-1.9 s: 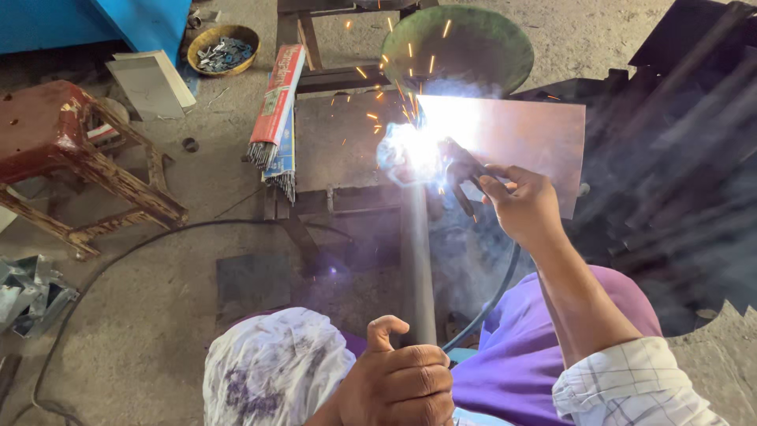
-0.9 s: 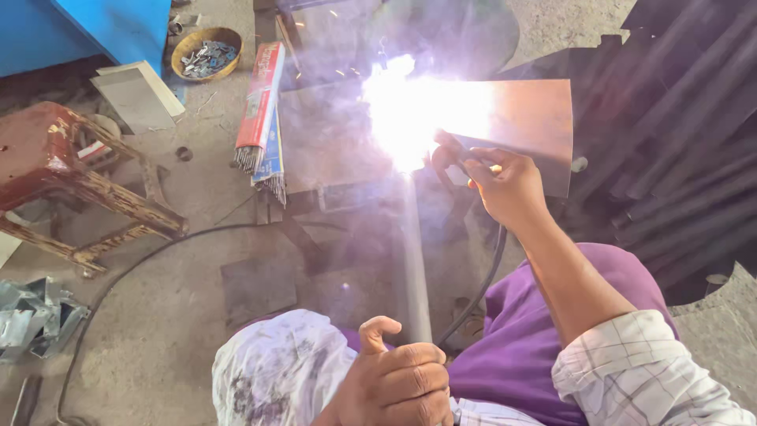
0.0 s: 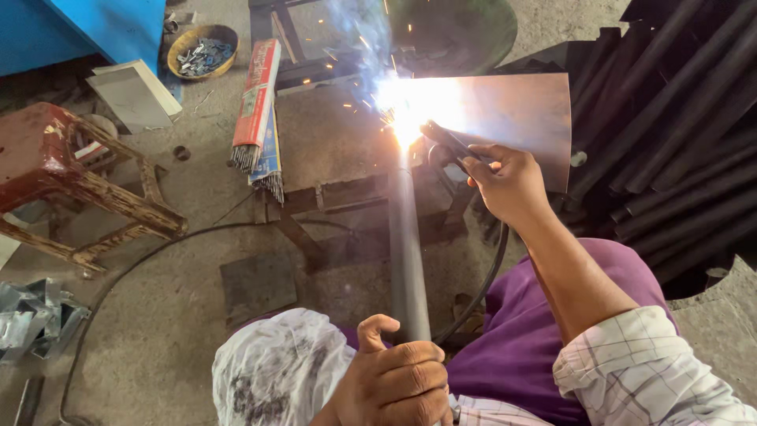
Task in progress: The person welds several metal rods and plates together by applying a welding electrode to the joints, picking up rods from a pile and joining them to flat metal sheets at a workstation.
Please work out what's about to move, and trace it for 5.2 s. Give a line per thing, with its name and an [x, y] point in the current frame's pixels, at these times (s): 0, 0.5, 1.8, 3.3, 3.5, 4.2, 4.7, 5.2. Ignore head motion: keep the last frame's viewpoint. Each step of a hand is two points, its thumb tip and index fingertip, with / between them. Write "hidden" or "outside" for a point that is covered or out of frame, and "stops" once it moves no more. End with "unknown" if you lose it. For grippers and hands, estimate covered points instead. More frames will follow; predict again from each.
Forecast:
black electrode holder with cable: [457, 149] [454, 134] [447, 132] [438, 124] [433, 121] [423, 135] [422, 129] [422, 125]
steel hoe with pipe handle and flat blade: [406, 192] [398, 196] [402, 198] [386, 200] [374, 205] [358, 208] [369, 199] [356, 204]
left hand: [450, 391]/[437, 402] [451, 383]/[444, 410] [458, 387]/[463, 411] [464, 381]/[470, 394] [465, 385]/[466, 394] [458, 376]/[470, 377] [458, 372]/[462, 372] [449, 366]/[458, 369]
right hand: [467, 161]/[468, 151] [466, 155]/[477, 138] [456, 138]/[462, 127] [438, 132]/[444, 116] [437, 124]/[442, 114] [435, 146]/[438, 128] [438, 139]/[439, 120] [434, 137]/[437, 121]

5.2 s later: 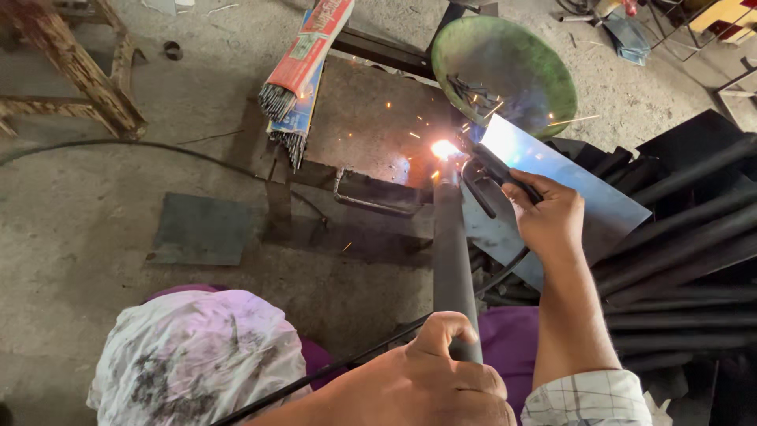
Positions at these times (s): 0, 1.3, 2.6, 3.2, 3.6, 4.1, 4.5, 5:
black electrode holder with cable: [499, 169] [495, 166] [502, 175] [501, 178] [501, 181] [498, 177] [498, 182] [496, 184]
steel hoe with pipe handle and flat blade: [452, 215] [455, 203] [461, 208] [464, 206] stops
left hand: [487, 414]/[496, 421] [476, 403]/outside [452, 402]/[440, 424] [453, 401]/[445, 423] [460, 403]/[440, 423] [467, 398]/[427, 418] [458, 389]/[424, 414] [477, 405]/[435, 418]
right hand: [506, 186]/[514, 173] [506, 187]/[514, 176] [511, 193]/[519, 182] [510, 196]/[520, 184] [510, 198]/[520, 185] [507, 200]/[515, 189] stops

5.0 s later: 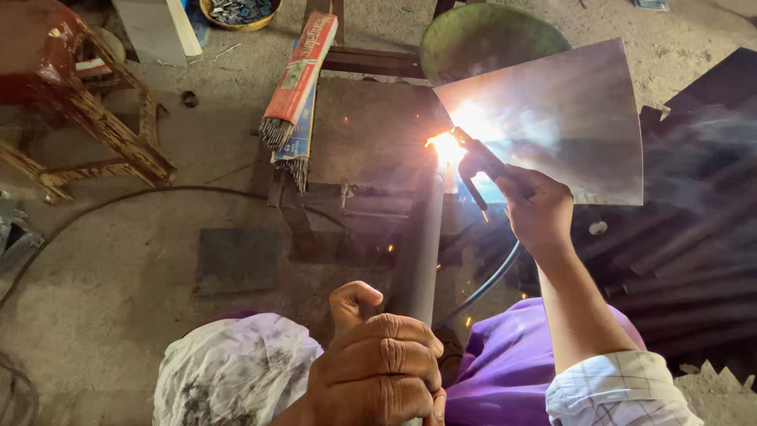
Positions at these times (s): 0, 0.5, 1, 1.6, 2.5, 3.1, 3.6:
black electrode holder with cable: [488, 164] [495, 174] [492, 167] [488, 162] [683, 210] outside outside
steel hoe with pipe handle and flat blade: [428, 194] [431, 197] [437, 201] [440, 201] [526, 172] [627, 123] outside
left hand: [464, 392]/[423, 410] [456, 392]/[421, 418] [460, 404]/[448, 422] [463, 418]/[455, 425] [484, 282]/[476, 277] outside outside
right hand: [501, 182]/[508, 168] [499, 181]/[504, 170] [500, 178]/[506, 167] [497, 176]/[501, 165] [669, 246]/[670, 215] outside outside

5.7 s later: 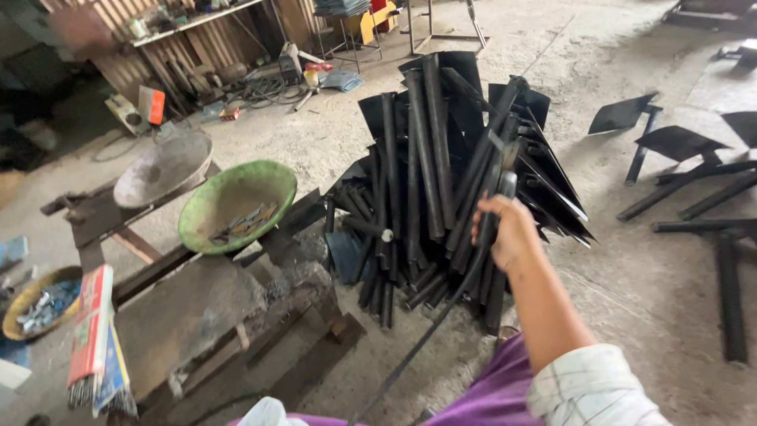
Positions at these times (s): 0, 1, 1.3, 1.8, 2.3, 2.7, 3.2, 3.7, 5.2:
black electrode holder with cable: [497, 195] [538, 220] [531, 229] [532, 222] [509, 249] [498, 240] [349, 252] [292, 278] [167, 310]
steel hoe with pipe handle and flat blade: [436, 130] [436, 130] [433, 107] [426, 35] [331, 98] [288, 213] [177, 272] [154, 297] [155, 247]
left hand: [266, 391]/[255, 392] [465, 87]/[443, 85] [461, 97]/[440, 104] [449, 37]/[431, 37] [376, 124]/[371, 120] [296, 211]/[303, 217] [140, 242]/[155, 252] [101, 265]/[132, 269] [108, 411]/[126, 412]
right hand: [484, 203]/[487, 200] [525, 218]/[527, 224] [519, 228]/[519, 234] [520, 223]/[520, 227] [504, 241]/[500, 248] [488, 238]/[487, 244] [345, 252]/[347, 255] [277, 280]/[290, 262] [184, 321]/[168, 311]

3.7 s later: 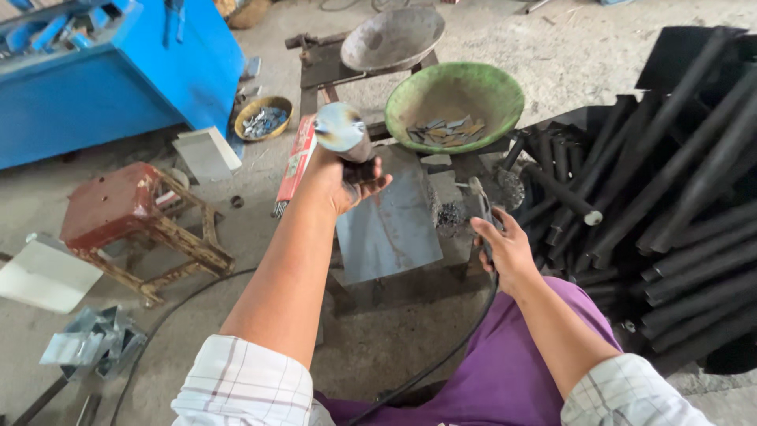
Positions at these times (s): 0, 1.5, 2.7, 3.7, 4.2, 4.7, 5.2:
black electrode holder with cable: [486, 225] [359, 185] [368, 185] [373, 187] [371, 185] [366, 191] [397, 221]
steel hoe with pipe handle and flat blade: [361, 172] [388, 127] stops
thin grey welding electrode: hidden hidden [290, 222] hidden hidden [253, 269] [301, 297]
left hand: [348, 129]/[368, 145] [292, 237]/[301, 244] [297, 256]/[295, 265] [210, 181]/[201, 178] [262, 174]/[263, 178] [240, 263]/[254, 260] [285, 261]/[294, 271]
right hand: [475, 221]/[488, 206] [370, 203]/[360, 186] [372, 200]/[364, 180] [381, 201]/[376, 183] [378, 201]/[375, 185] [372, 201]/[368, 184] [408, 202]/[390, 221]

